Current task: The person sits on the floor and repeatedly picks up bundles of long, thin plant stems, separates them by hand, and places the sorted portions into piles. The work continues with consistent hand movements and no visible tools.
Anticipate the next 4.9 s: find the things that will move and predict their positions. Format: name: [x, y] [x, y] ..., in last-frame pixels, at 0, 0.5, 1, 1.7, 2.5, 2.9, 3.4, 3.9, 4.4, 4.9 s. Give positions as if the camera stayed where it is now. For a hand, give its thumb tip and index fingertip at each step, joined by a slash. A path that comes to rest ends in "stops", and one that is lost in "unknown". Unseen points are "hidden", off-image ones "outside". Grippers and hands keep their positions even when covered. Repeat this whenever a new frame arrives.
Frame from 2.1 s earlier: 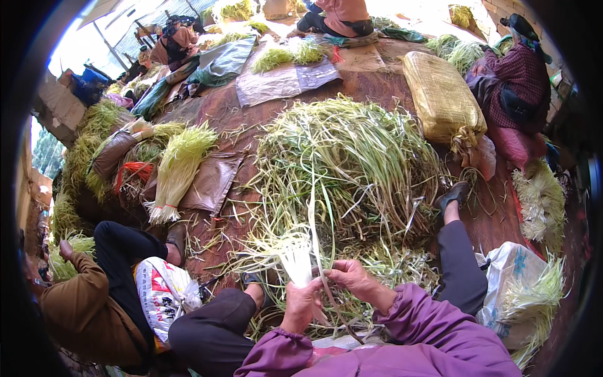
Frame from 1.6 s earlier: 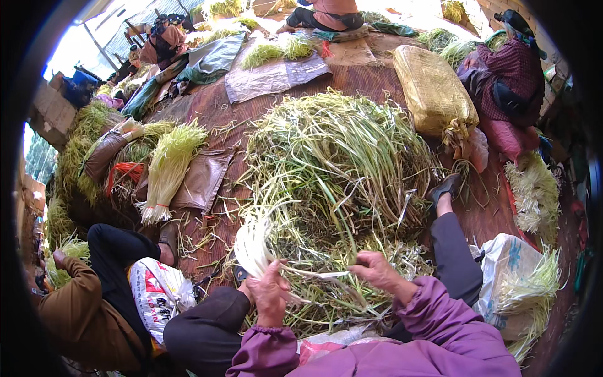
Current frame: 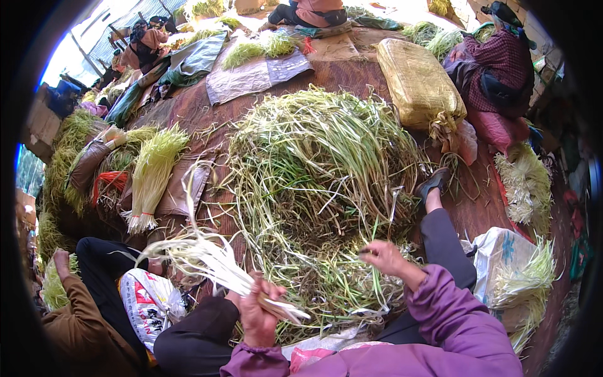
bundle of pale stems: [222, 269] [270, 270] [290, 273] [284, 267] [273, 268] [226, 279] [248, 278] [242, 277] [266, 273] [229, 265]
long green stem: hidden [345, 196] [312, 255] hidden hidden hidden hidden hidden hidden hidden
long pale stem: hidden hidden hidden hidden hidden [351, 301] [329, 199] [261, 235] hidden hidden
left hand: [253, 282]/[258, 277] [293, 281]/[296, 281] [314, 288]/[314, 286] [316, 285]/[314, 281] [302, 272]/[301, 273] [255, 286]/[256, 285] [270, 288]/[272, 282] [265, 285]/[266, 281] [288, 282]/[289, 278] [254, 270]/[255, 270]
right hand: [361, 262]/[361, 258] [348, 216]/[352, 218] [322, 311]/[328, 308] [327, 234]/[332, 240] [308, 292]/[310, 289] [356, 317]/[361, 311] [302, 288]/[300, 291] [317, 296]/[311, 281] [312, 306]/[319, 313] [382, 317]/[385, 308]

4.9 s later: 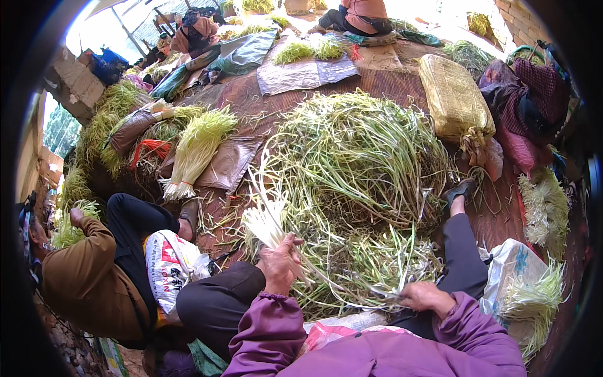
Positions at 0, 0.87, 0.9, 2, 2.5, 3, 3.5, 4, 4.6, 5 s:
bundle of pale stems: [268, 228] [288, 239] [284, 239] [262, 337] [276, 358] [284, 325] [348, 293] [266, 306] [262, 307] [268, 303]
left hand: [289, 236]/[290, 236] [313, 243]/[320, 242] [308, 242]/[316, 241] [250, 375]/[251, 369] [256, 369]/[252, 363] [222, 351]/[217, 348] [239, 315]/[239, 308] [267, 333]/[277, 300] [283, 312]/[290, 305] [288, 307]/[293, 301]
right hand: [397, 302]/[400, 295] [323, 289]/[327, 293] [320, 290]/[324, 294] [362, 196]/[360, 201] [290, 329]/[269, 303] [303, 346]/[312, 338] [343, 279]/[336, 272] [281, 331]/[287, 324] [288, 290]/[284, 276] [274, 286]/[272, 285]

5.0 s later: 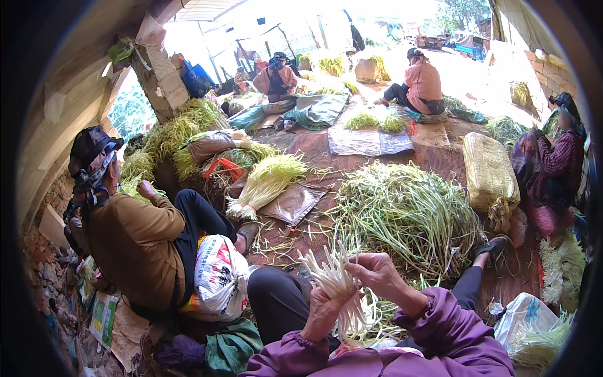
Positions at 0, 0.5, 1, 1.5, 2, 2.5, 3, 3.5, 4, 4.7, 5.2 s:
bundle of pale stems: [336, 283] [319, 278] [340, 280] [340, 279] [323, 255] [333, 264] [350, 272] [328, 268] [343, 274] [356, 281] [345, 281]
small bunch of pale stems: hidden [387, 266] [373, 274] [365, 270] [444, 251] [414, 260] [378, 265] [443, 274] [368, 273] [385, 268] [375, 271]
left hand: [351, 287]/[355, 285] [336, 276]/[341, 279] [354, 283]/[356, 277] [356, 281]/[360, 281] [339, 256]/[344, 257] [351, 267]/[357, 269] [366, 277]/[369, 275] [339, 268]/[348, 271] [361, 283]/[367, 281] [370, 289]/[379, 288] [361, 283]/[370, 282]
right hand: [350, 264]/[346, 268] [400, 227]/[394, 233] [378, 249]/[373, 262] [364, 257]/[363, 270] [485, 197]/[475, 202] [431, 216]/[422, 227] [368, 264]/[369, 267] [442, 235]/[444, 235] [358, 275]/[359, 274] [368, 269]/[369, 275] [365, 270]/[369, 279]

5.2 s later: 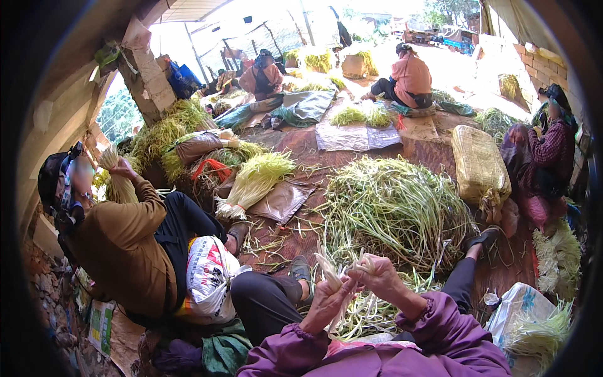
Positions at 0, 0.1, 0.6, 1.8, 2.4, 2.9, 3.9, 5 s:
bundle of pale stems: [334, 280] [324, 279] [247, 267] [336, 280] [331, 280] [325, 275] [317, 269] [327, 274]
small bunch of pale stems: [363, 269] [365, 264] [427, 260] [377, 261] [376, 259] [370, 266] [401, 262] [357, 286]
left hand: [349, 281]/[359, 280] [343, 278]/[352, 277] [234, 245]/[251, 249] [353, 276]/[361, 277] [348, 273]/[354, 275] [342, 270]/[347, 270] [328, 256]/[335, 257] [342, 268]/[351, 267]
right hand: [352, 268]/[357, 277] [365, 257]/[370, 270] [503, 233]/[499, 243] [358, 263]/[361, 271] [363, 255]/[366, 270] [353, 272]/[354, 275] [389, 255]/[386, 250] [344, 291]/[351, 287]

